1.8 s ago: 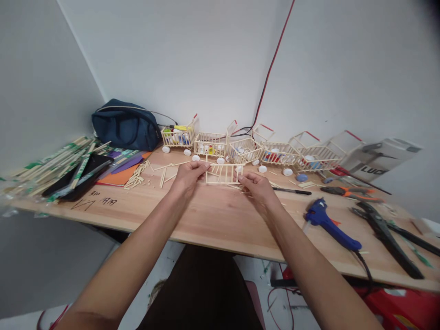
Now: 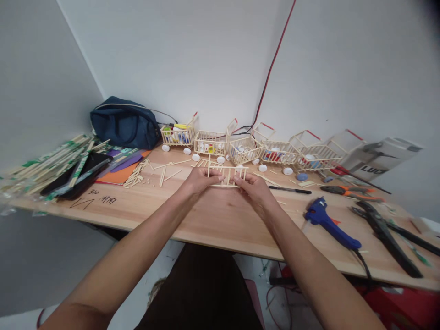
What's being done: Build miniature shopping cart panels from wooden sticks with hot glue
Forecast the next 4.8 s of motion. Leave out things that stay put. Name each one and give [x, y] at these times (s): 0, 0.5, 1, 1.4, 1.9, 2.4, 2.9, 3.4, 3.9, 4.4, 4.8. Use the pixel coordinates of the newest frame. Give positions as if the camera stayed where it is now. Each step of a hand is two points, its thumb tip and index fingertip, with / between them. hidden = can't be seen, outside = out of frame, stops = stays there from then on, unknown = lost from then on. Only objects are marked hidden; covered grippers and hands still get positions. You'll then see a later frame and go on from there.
ladder-like wooden stick panel: [226, 177] [226, 177] [227, 177] [226, 177] [225, 177] [225, 180] [208, 190] [206, 195] [212, 194] stops
left hand: [227, 182]/[221, 177] [227, 178]/[222, 175] [228, 179]/[221, 175] [222, 165]/[219, 171] [220, 166]/[216, 172] [218, 167]/[206, 176] [203, 177]/[198, 178] [199, 183]/[197, 182] unknown
right hand: [233, 178]/[232, 182] [234, 178]/[232, 182] [233, 178]/[232, 182] [233, 178]/[231, 182] [233, 179]/[231, 182] [235, 177]/[232, 183] [259, 161]/[242, 170] [260, 162]/[248, 170] [271, 159]/[255, 166] [274, 183]/[268, 183] [246, 192]/[246, 192]

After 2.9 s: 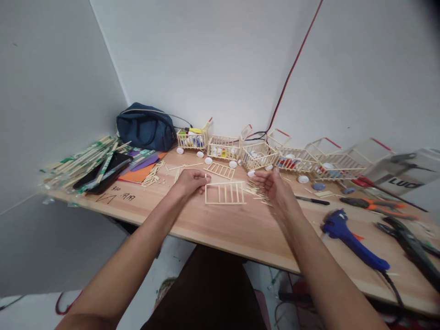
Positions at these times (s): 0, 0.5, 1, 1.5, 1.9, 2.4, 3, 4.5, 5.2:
short wooden stick: hidden hidden hidden hidden [250, 191] [268, 171] [259, 167] [263, 183] [253, 178]
right hand: [274, 167]/[255, 175] [275, 168]/[261, 175] [287, 166]/[270, 172] [289, 190]/[284, 190] [259, 197]/[258, 198] [272, 178]/[264, 175] [263, 171]/[259, 183] [268, 165]/[256, 173] [311, 160]/[276, 158]

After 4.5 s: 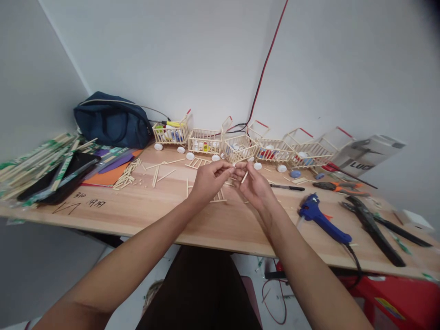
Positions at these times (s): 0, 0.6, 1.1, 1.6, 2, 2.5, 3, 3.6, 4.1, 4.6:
short wooden stick: [244, 176] [234, 172] [231, 170] [234, 171] [236, 171] [238, 172] stops
blue hot glue gun: [319, 217] [319, 217] [345, 210] [365, 204] [308, 200] [291, 197] [290, 197] [289, 196] [291, 197] [292, 198]
left hand: [234, 171]/[236, 172] [238, 177]/[236, 177] [239, 172]/[233, 172] [239, 177]/[236, 175] [238, 175]/[239, 175] [241, 175]/[241, 177] stops
right hand: [248, 157]/[238, 166] [287, 150]/[255, 150] unknown

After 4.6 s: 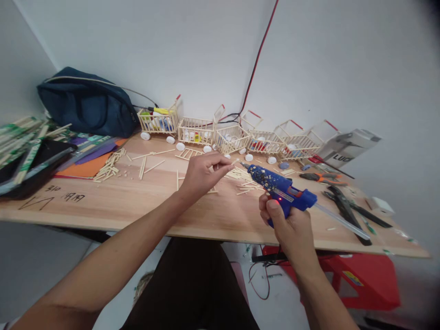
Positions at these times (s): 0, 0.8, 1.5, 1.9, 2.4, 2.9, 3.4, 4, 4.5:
short wooden stick: [232, 163] [232, 165] [232, 165] [231, 165] [228, 158] [225, 160] [223, 161] stops
blue hot glue gun: [281, 188] [283, 190] [280, 190] [280, 190] [284, 189] [275, 195] [267, 195] [264, 194] [263, 194]
left hand: [234, 166]/[232, 170] [235, 168]/[231, 171] [237, 168]/[232, 171] [235, 167]/[232, 171] [230, 162]/[230, 165] [229, 162]/[223, 168] [224, 158]/[219, 164] stops

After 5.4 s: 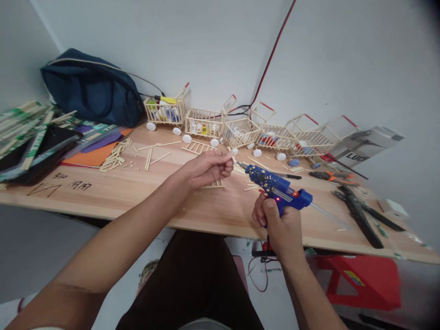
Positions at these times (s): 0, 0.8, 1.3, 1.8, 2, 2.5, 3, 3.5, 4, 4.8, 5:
ladder-like wooden stick panel: [208, 183] [208, 183] [208, 183] [208, 183] [208, 183] [208, 183] [208, 183] [205, 179] [200, 184] [224, 163] [220, 159]
short wooden stick: [232, 158] [230, 155] [229, 155] [235, 156] [235, 156] [241, 164] [232, 153] [236, 153] [238, 155] [237, 148] [223, 158]
blue hot glue gun: [278, 190] [305, 196] [315, 188] [319, 200] [318, 199] [320, 203] stops
left hand: [237, 156]/[228, 163] [237, 155]/[227, 164] [238, 154]/[228, 162] [242, 158]/[234, 163] [243, 159]/[237, 163] [243, 162]/[237, 166] [233, 157]/[230, 163] [186, 168]/[178, 172] [180, 170]/[179, 172] [215, 155]/[208, 151] [216, 155]/[209, 152]
right hand: [264, 196]/[263, 212] [287, 199]/[281, 205] [309, 195]/[313, 190] [312, 202]/[318, 196] [314, 205]/[320, 196] [250, 165]/[248, 165] [232, 156]/[234, 157] [240, 147]/[239, 154] [243, 149]/[240, 156] [241, 145]/[241, 150] [228, 154]/[228, 160]

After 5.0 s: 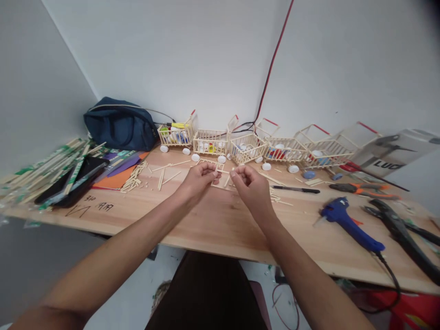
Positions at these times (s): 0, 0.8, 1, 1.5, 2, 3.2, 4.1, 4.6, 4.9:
short wooden stick: [229, 177] [222, 175] stops
right hand: [233, 173]/[234, 178] [226, 178]/[226, 181] [226, 178]/[226, 181] [224, 178]/[225, 182] [223, 177]/[225, 183] [223, 179]/[227, 186] [224, 180]/[228, 188] [223, 180]/[227, 189] [225, 179]/[226, 184]

